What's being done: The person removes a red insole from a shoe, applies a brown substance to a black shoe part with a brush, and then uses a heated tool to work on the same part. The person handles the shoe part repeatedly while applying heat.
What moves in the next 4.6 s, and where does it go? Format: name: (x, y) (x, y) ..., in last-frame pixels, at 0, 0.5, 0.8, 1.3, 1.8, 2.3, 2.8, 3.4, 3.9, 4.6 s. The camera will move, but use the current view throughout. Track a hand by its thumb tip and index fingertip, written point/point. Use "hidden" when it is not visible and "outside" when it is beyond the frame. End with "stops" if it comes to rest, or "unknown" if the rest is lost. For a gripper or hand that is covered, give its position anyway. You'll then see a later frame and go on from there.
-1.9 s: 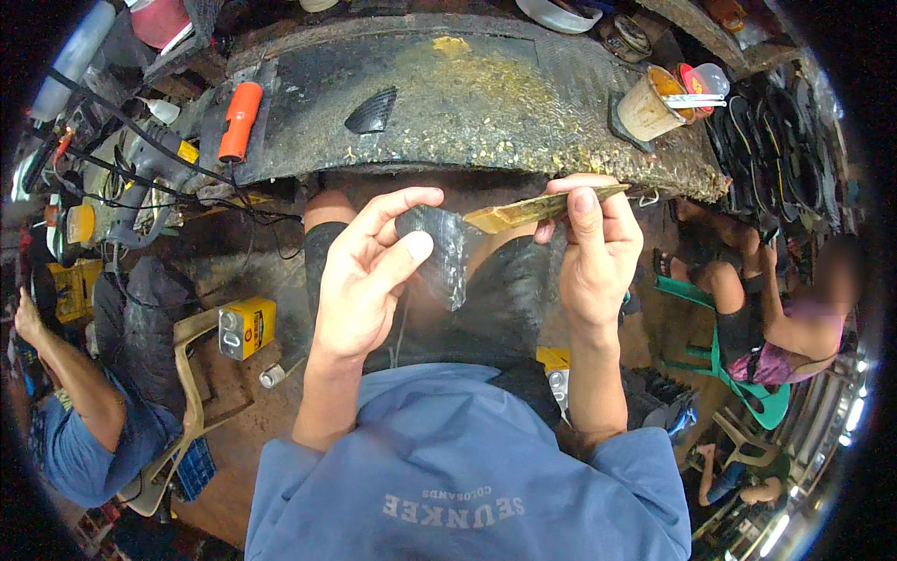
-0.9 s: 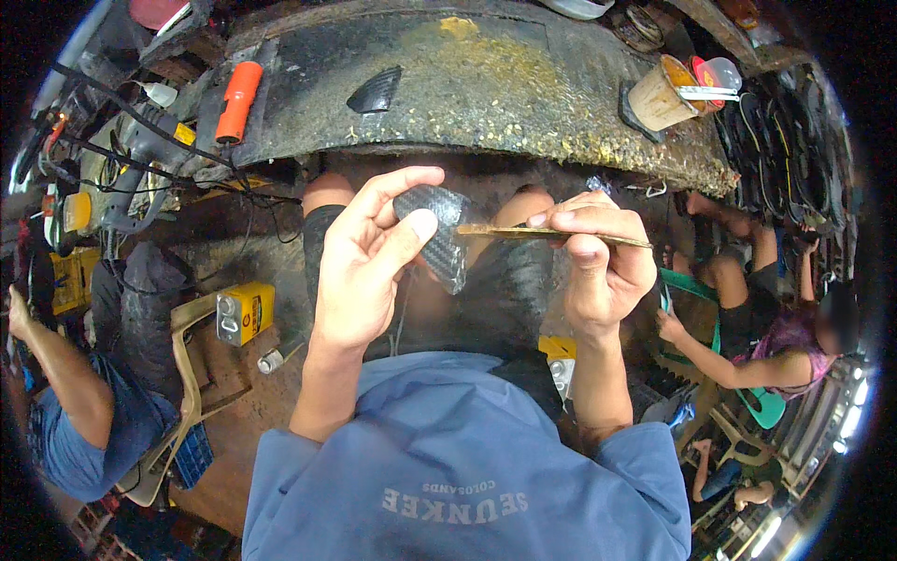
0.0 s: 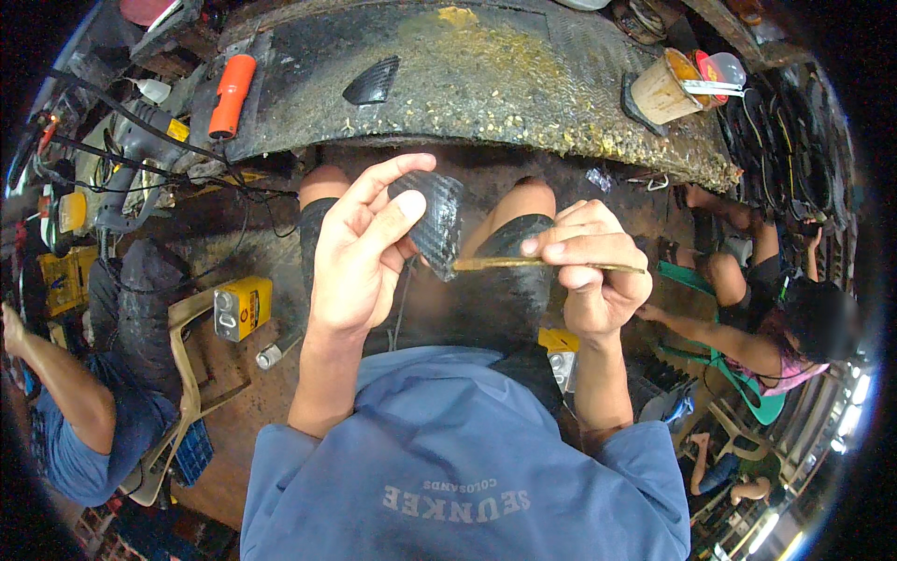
black textured rubber sole piece: (435, 220) (439, 231) (445, 240) (440, 236) (440, 227) (437, 232) (411, 232) (437, 234) (436, 247) (418, 221)
wooden glue brush: (547, 264) (552, 243) (560, 224) (543, 272) (540, 280) (588, 185) (682, 88) hidden hidden hidden
left hand: (413, 196)/(424, 158) (421, 206)/(431, 164) (432, 220)/(439, 172) (426, 213)/(434, 170) (415, 202)/(434, 167) (409, 208)/(425, 168) (381, 237)/(380, 219) (424, 236)/(426, 222) (422, 249)/(423, 233) (396, 226)/(397, 220)
right hand: (560, 279)/(551, 253) (566, 256)/(554, 237) (582, 236)/(578, 216) (557, 279)/(546, 254) (568, 283)/(546, 256) (634, 189)/(618, 167) (699, 86)/(706, 88) outside/(769, 535) outside outside

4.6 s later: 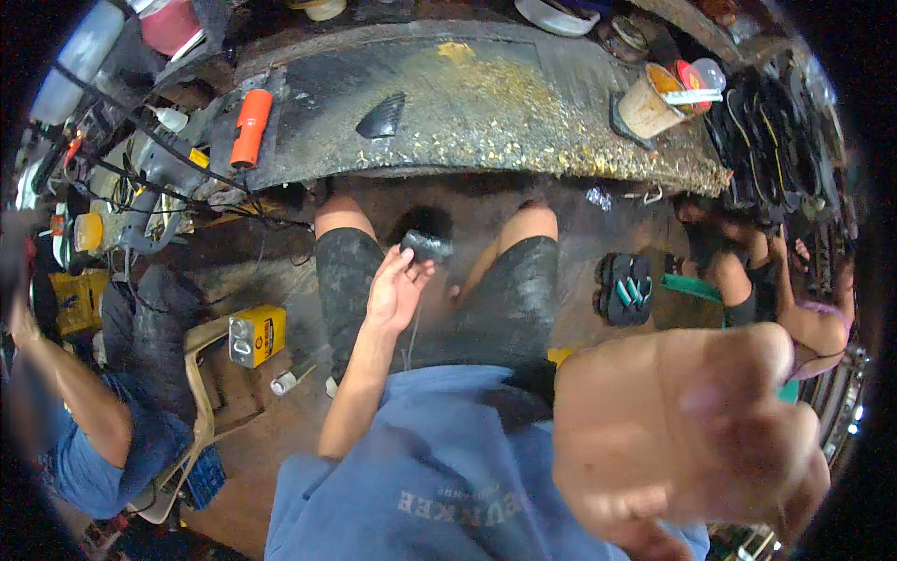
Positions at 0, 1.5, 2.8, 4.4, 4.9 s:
black textured rubber sole piece: (428, 247) (479, 177) (479, 124) stops
black textured rubber sole piece: (381, 118) (381, 118) (395, 119) (391, 181) (397, 203)
orange rotary tool: (251, 129) (305, 197) (533, 243) (470, 203) (487, 233)
left hand: (407, 252)/(408, 246) (480, 181)/(467, 147) (388, 115)/(378, 107) (382, 166)/(384, 163) (377, 193)/(382, 197)
right hand: (706, 555)/(757, 519) (281, 237)/(285, 149) (503, 269)/(528, 208) (424, 212)/(450, 151) (443, 245)/(453, 178)

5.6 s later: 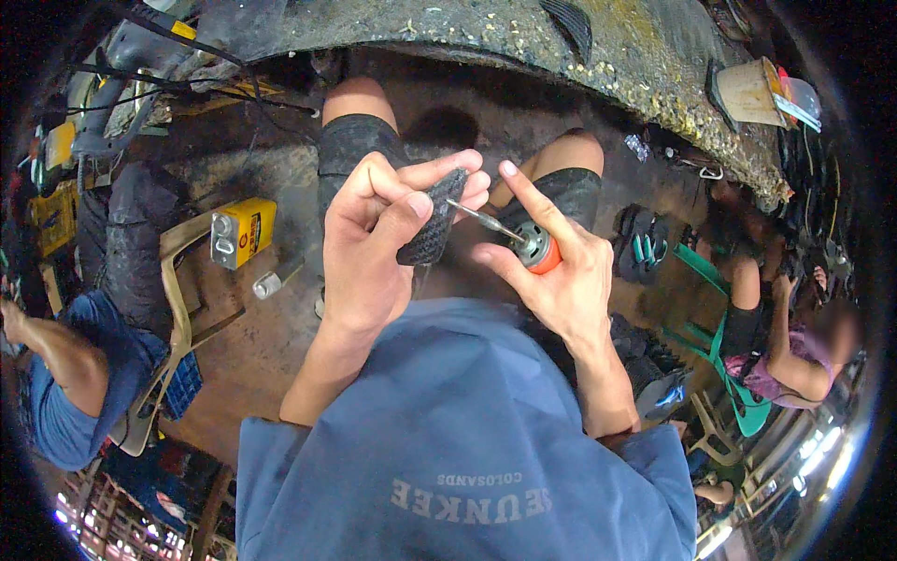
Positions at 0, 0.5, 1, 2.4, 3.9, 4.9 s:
black textured rubber sole piece: (432, 220) (431, 224) (432, 226) (431, 232) (431, 218) (417, 188)
orange rotary tool: (537, 250) (535, 254) (533, 259) (531, 266) (525, 279) (522, 273)
left hand: (421, 188)/(414, 203) (423, 193)/(417, 209) (423, 196)/(418, 209) (418, 200)/(413, 212) (413, 182)/(412, 200) (385, 171)/(382, 169)
right hand: (482, 256)/(509, 169) (479, 262)/(507, 176) (480, 268)/(506, 183) (475, 280)/(502, 192) (468, 294)/(489, 204) (467, 283)/(492, 201)

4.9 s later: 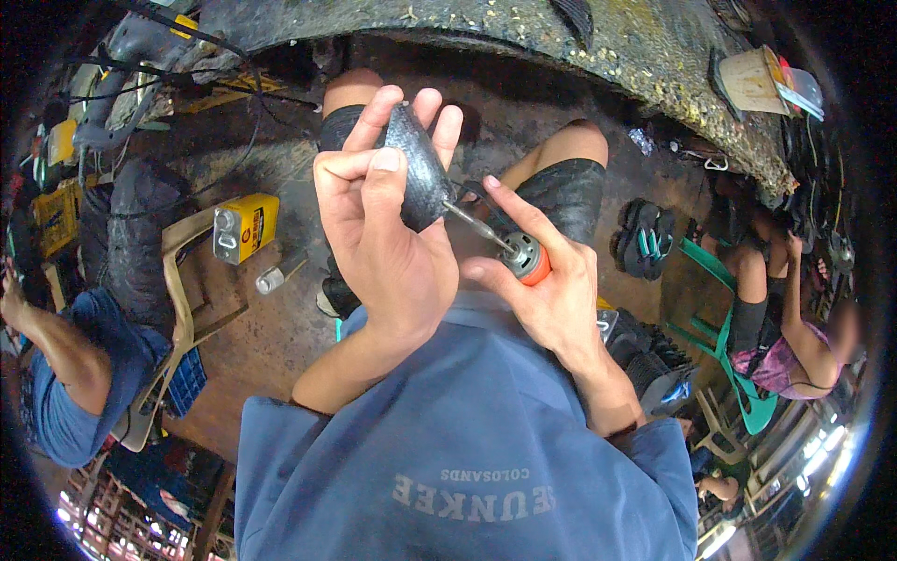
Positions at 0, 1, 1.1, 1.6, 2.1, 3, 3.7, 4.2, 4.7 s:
black textured rubber sole piece: (419, 168) (420, 170) (419, 170) (424, 169) (433, 210) (437, 223) stops
orange rotary tool: (527, 259) (524, 261) (524, 261) (522, 262) (555, 236) stops
left hand: (386, 151)/(383, 149) (389, 151)/(386, 149) (389, 151)/(386, 149) (391, 149)/(391, 146) (418, 173)/(415, 186) (424, 186)/(421, 199) stops
right hand: (471, 271)/(495, 186) (462, 276)/(492, 184) (460, 276)/(490, 183) (464, 277)/(488, 189) (488, 244)/(526, 159) (488, 243)/(524, 162) (490, 243)/(523, 164) (493, 248)/(521, 173) (487, 246)/(517, 171)

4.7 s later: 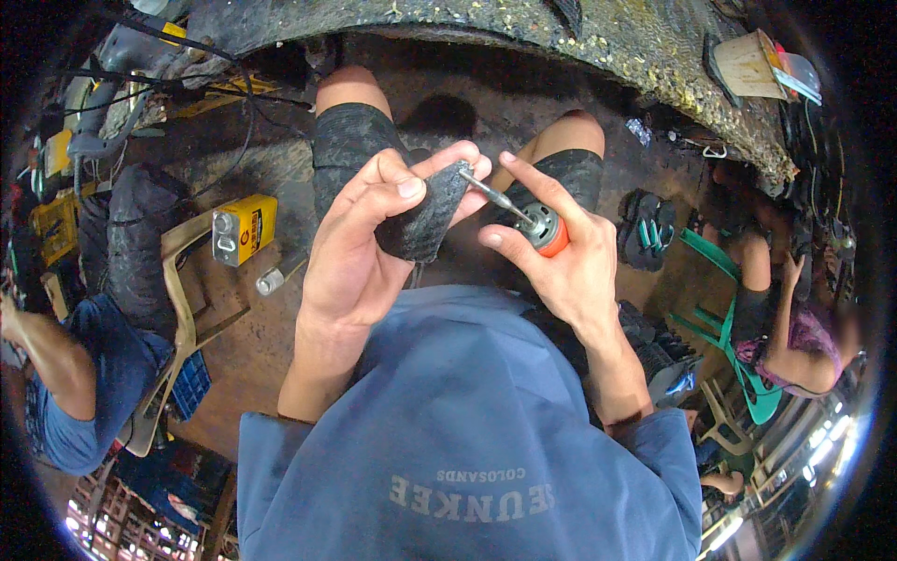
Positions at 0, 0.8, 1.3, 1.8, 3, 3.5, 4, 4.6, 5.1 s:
black textured rubber sole piece: (425, 217) (425, 215) (425, 207) (428, 205) (425, 187) (414, 185) (387, 174) (398, 175) (397, 175)
orange rotary tool: (545, 231) (532, 242) (525, 251) (529, 241) (509, 261) (516, 258) (513, 258) stops
left hand: (410, 180)/(408, 192) (411, 176)/(403, 196) (407, 171)/(401, 188) (410, 171)/(401, 189) (399, 161)/(440, 126) (392, 156)/(389, 162) (357, 154)/(362, 156) (368, 155)/(369, 157) (366, 157)/(369, 157)
right hand: (480, 240)/(509, 163) (470, 254)/(497, 175) (463, 267)/(487, 187) (469, 258)/(490, 180) (454, 280)/(471, 201) (458, 279)/(476, 193) (455, 275)/(474, 194) (449, 276)/(466, 195) (451, 277)/(466, 201)

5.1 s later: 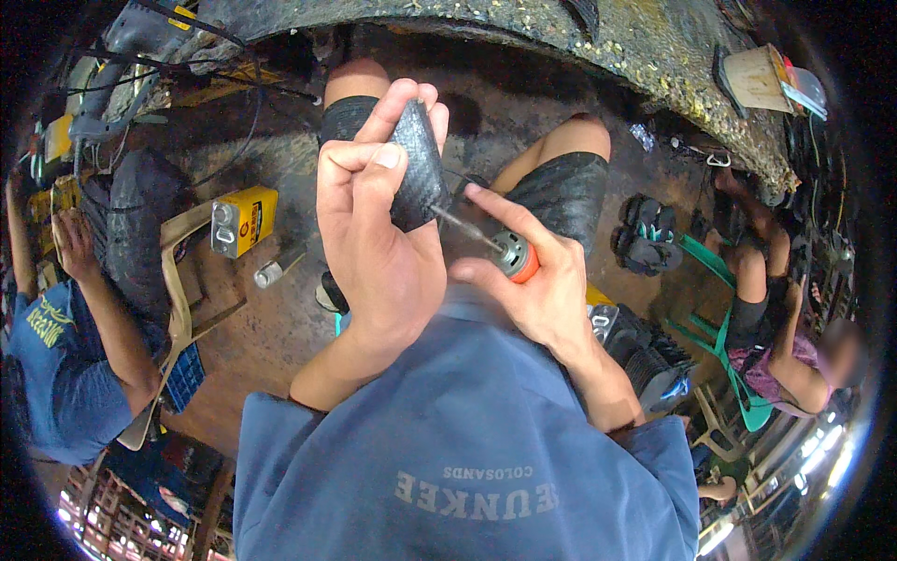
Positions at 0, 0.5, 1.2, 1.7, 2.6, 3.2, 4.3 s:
black textured rubber sole piece: (416, 168) (421, 172) (443, 186) (475, 148) (465, 170) (472, 274) (441, 234)
orange rotary tool: (517, 258) (525, 253) (538, 237) (559, 231) (557, 217) (551, 242) (538, 234)
left hand: (385, 148)/(388, 148) (390, 152)/(394, 152) (412, 160)/(415, 163) (434, 155)/(441, 156) (466, 201)/(450, 191) (481, 224)/(523, 247) (468, 144)/(466, 195)
right hand: (460, 274)/(478, 199) (461, 268)/(485, 183) (478, 249)/(501, 170) (509, 216)/(518, 174) (502, 211)/(529, 173) (506, 290)/(511, 236) (504, 228)/(534, 215)

